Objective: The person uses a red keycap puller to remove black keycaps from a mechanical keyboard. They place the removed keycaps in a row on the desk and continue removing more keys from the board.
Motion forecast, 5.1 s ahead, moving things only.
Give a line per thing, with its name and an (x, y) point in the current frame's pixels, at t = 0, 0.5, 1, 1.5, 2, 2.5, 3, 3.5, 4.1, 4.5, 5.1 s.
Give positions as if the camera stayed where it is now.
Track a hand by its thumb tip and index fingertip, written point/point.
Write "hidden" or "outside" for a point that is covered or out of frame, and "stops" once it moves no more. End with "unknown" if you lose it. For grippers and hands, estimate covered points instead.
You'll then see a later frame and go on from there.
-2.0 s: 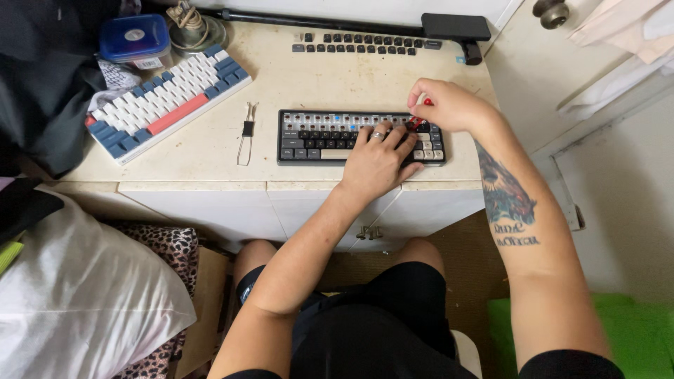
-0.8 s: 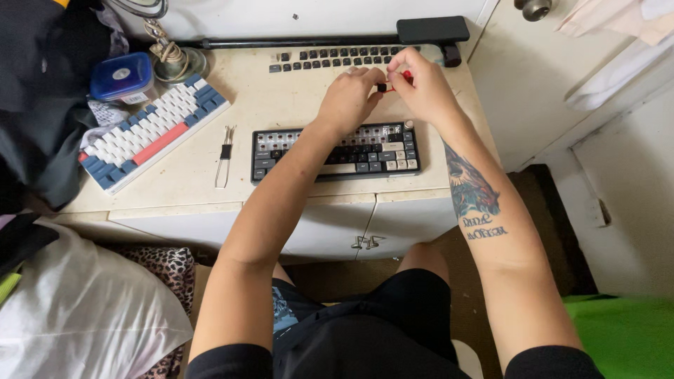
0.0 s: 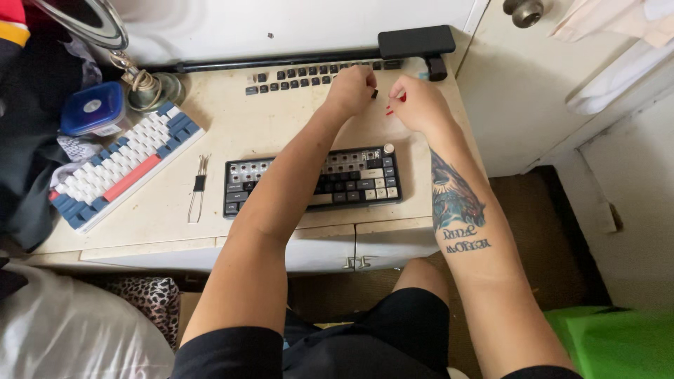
red keycap puller: (397, 103) (394, 104) (391, 101) (390, 101) (381, 98) (362, 111) (364, 111) (374, 110) (381, 151) (394, 148) (389, 148)
small black keycap: (374, 94) (375, 90) (381, 74) stops
left hand: (368, 87)/(372, 86) (366, 106)/(376, 95) (374, 106)/(383, 74) (372, 106)/(385, 70) (372, 137)/(350, 91) (350, 188)/(315, 151) (356, 194)/(324, 162) (360, 199)/(333, 167) (373, 205)/(354, 168) (374, 208)/(369, 174) (391, 210)/(373, 168)
right hand: (394, 101)/(396, 96) (393, 110)/(393, 105) (387, 104)/(389, 98) (389, 102)/(389, 97) (372, 98)/(371, 92) (350, 112)/(349, 107) (353, 114)/(353, 109) (358, 114)/(360, 101) (375, 153)/(375, 145) (385, 149)/(385, 142) (381, 148)/(383, 142)

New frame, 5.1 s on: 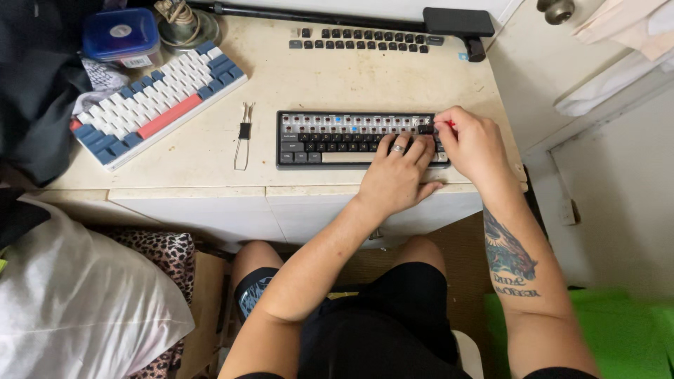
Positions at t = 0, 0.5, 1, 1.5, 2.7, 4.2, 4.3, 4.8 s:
red keycap puller: (447, 124) (438, 114) (433, 113) (432, 115) (424, 120) (427, 118) (427, 119) (441, 117)
right hand: (439, 123)/(441, 118) (432, 115)/(432, 113) (426, 107)/(426, 105) (424, 109)/(423, 109) (424, 111)/(419, 109) (429, 111)/(426, 107) (431, 114)/(429, 110) (436, 110)/(434, 106)

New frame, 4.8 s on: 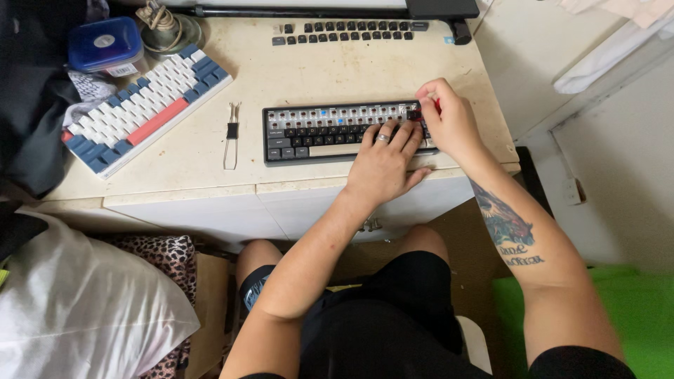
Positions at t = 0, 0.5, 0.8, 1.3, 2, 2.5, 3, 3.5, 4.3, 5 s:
red keycap puller: (430, 106) (431, 104) (428, 110) (412, 117) (418, 127) (418, 127) (418, 127) (418, 127) (418, 127) (427, 128)
wider black keycap: (414, 115) (415, 118) (408, 120) (392, 117) (428, 80) (440, 49) (432, 42) (432, 38) (439, 42) (439, 42)
left hand: (428, 170)/(415, 128) (410, 130)/(406, 114) (402, 129)/(403, 114) (385, 124)/(385, 108) (410, 98)/(390, 77) (427, 91)/(412, 85) (421, 91)/(411, 79) (416, 90)/(410, 76) (414, 91)/(412, 73) (408, 180)/(397, 100)
right hand: (423, 99)/(422, 95) (419, 101)/(418, 93) (416, 106)/(417, 103) (404, 123)/(407, 113) (432, 86)/(434, 78) (447, 49)/(443, 45) (443, 47)/(436, 41) (443, 46)/(435, 39) (451, 26)/(451, 18) (418, 138)/(422, 122)

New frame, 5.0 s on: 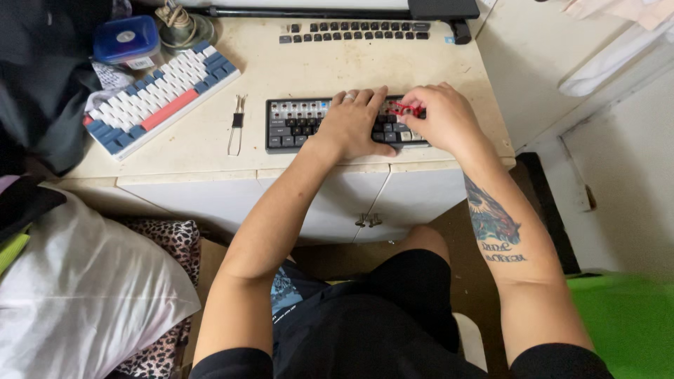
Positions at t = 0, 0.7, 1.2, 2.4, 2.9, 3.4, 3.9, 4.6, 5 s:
red keycap puller: (410, 108) (439, 98) (430, 99) (419, 96) (426, 92) (422, 103) (422, 99) (418, 98) (420, 92)
left hand: (393, 158)/(383, 84) (426, 161)/(414, 116) (429, 153)/(413, 115) (430, 153)/(414, 116) (432, 155)/(417, 117) (432, 155)/(416, 114) (428, 157)/(413, 120) (432, 158)/(416, 121) (435, 154)/(418, 116)
right hand: (402, 118)/(405, 104) (428, 103)/(429, 98) (422, 104)/(423, 98) (416, 97)/(420, 98) (422, 97)/(421, 97) (414, 103)/(419, 93) (415, 99)/(413, 90) (418, 104)/(414, 95) (419, 98)/(415, 90)

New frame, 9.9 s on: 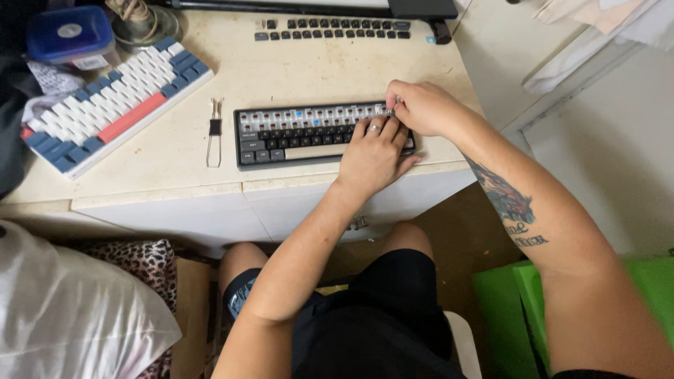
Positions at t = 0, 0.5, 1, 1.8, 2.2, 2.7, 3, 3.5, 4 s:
red keycap puller: (395, 103) (405, 99) (404, 97) (407, 97) (402, 102) (417, 103) (406, 106) hidden hidden
right hand: (397, 105)/(394, 102) (401, 104)/(398, 99) (398, 104)/(395, 100) (398, 104)/(395, 98) (399, 105)/(397, 98) (409, 113)/(407, 101) (408, 110)/(403, 103) (397, 116)/(390, 111) (398, 120)/(392, 118)

